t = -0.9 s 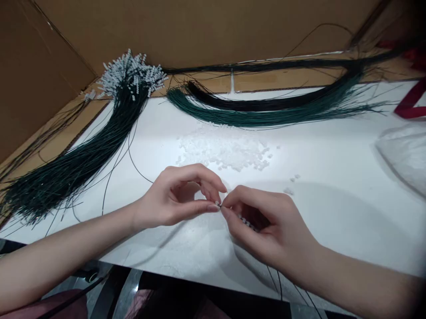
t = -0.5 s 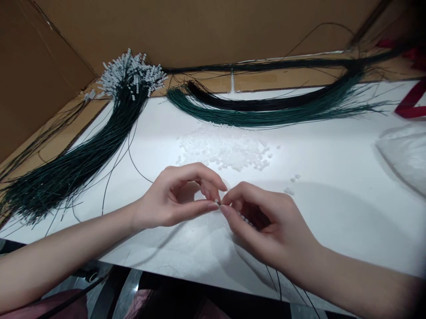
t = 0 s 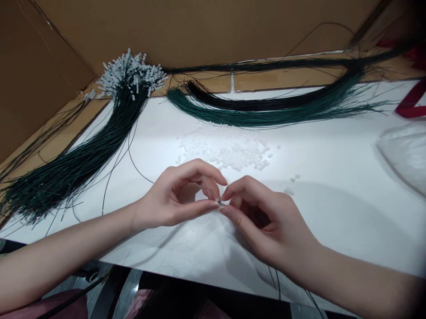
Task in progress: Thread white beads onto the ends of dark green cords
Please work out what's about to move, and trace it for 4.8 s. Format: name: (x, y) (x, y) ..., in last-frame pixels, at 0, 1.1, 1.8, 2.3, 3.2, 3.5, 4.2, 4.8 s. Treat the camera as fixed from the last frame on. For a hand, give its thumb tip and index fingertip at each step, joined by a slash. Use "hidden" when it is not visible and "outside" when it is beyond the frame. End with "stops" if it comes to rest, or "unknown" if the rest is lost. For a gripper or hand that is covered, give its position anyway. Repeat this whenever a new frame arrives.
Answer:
left hand: (217, 208)/(224, 185) (214, 209)/(224, 185) (210, 202)/(218, 179) (210, 202)/(219, 180) (213, 205)/(223, 185) (214, 208)/(226, 189) (208, 181)/(215, 170) (214, 170)/(221, 170)
right hand: (227, 207)/(227, 206) (223, 211)/(223, 212) (235, 224)/(225, 209) (239, 228)/(224, 208) (235, 223)/(224, 206) (227, 213)/(227, 217) (230, 211)/(230, 221) (231, 214)/(231, 224)

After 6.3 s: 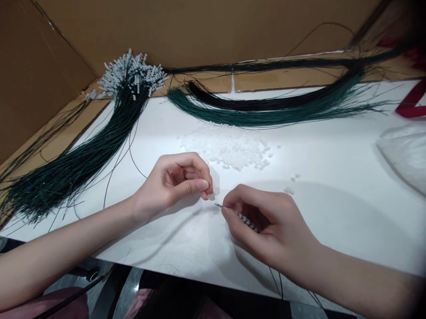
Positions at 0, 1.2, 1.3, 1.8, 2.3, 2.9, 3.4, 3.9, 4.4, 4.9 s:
dark cords with white beads: (246, 221) (247, 221) (247, 221) (247, 222) (247, 223) (246, 223) (228, 203) (227, 203) (226, 203) (242, 213)
small white bead: (208, 185) (214, 203) (214, 203) (214, 204) (215, 206) (218, 208) hidden hidden hidden hidden
left hand: (213, 186)/(211, 185) (217, 211)/(214, 191) (217, 211)/(214, 192) (218, 213)/(215, 195) (219, 214)/(218, 199) (221, 215)/(221, 203) (217, 207)/(219, 190) (215, 206)/(222, 194) (210, 207)/(223, 194) (211, 204)/(223, 189)
right hand: (231, 212)/(231, 223) (229, 214)/(230, 224) (230, 214)/(231, 224) (230, 213)/(230, 224) (232, 215)/(230, 225) (231, 216)/(229, 225) (229, 203)/(228, 209) (228, 202)/(231, 207) (225, 204)/(235, 205) (224, 206)/(222, 210)

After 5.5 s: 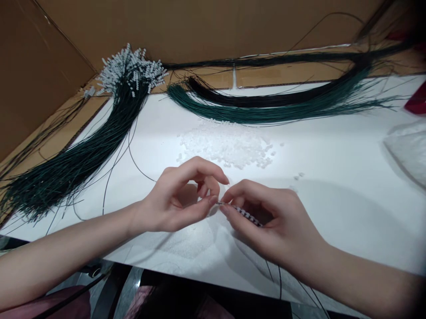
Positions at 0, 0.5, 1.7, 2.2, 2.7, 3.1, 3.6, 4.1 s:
dark cords with white beads: (247, 215) (247, 216) (246, 216) (237, 224) (237, 225) stops
left hand: (214, 206)/(225, 184) (215, 205)/(225, 182) (214, 204)/(227, 181) (220, 192)/(230, 176) (221, 196)/(237, 184) (225, 200)/(242, 187) (227, 195)/(218, 203) (227, 195)/(214, 205)

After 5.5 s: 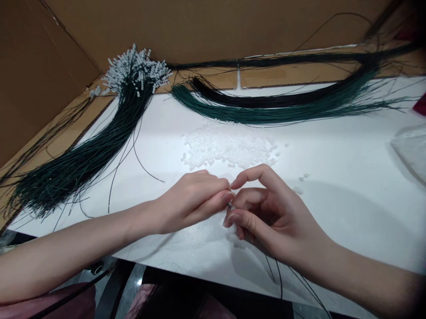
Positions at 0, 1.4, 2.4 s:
dark cords with white beads: (233, 209) (230, 189) (231, 195)
left hand: (230, 196)/(218, 211) (197, 183)/(218, 175) (216, 202)/(224, 167)
right hand: (231, 212)/(237, 194) (242, 205)/(256, 241) (238, 212)/(242, 241)

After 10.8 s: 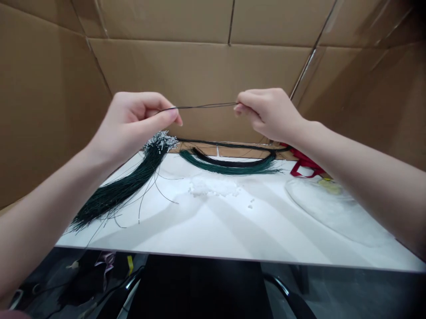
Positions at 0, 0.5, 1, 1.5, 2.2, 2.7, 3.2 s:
pair of thin dark cords: (223, 105) (237, 147) (226, 197) (223, 203) (227, 204) (227, 205) (238, 220)
left hand: (182, 115)/(182, 125) (167, 197)/(169, 204) (190, 175)/(200, 182) (212, 176)/(215, 187) (218, 173)/(224, 179) (216, 179)/(220, 183) (217, 184)/(222, 192)
right hand: (239, 106)/(244, 119) (272, 117)/(262, 123) (225, 186)/(213, 191) (223, 209)/(215, 213) (226, 215)/(221, 223) (224, 216)/(220, 223) (229, 194)/(227, 199)

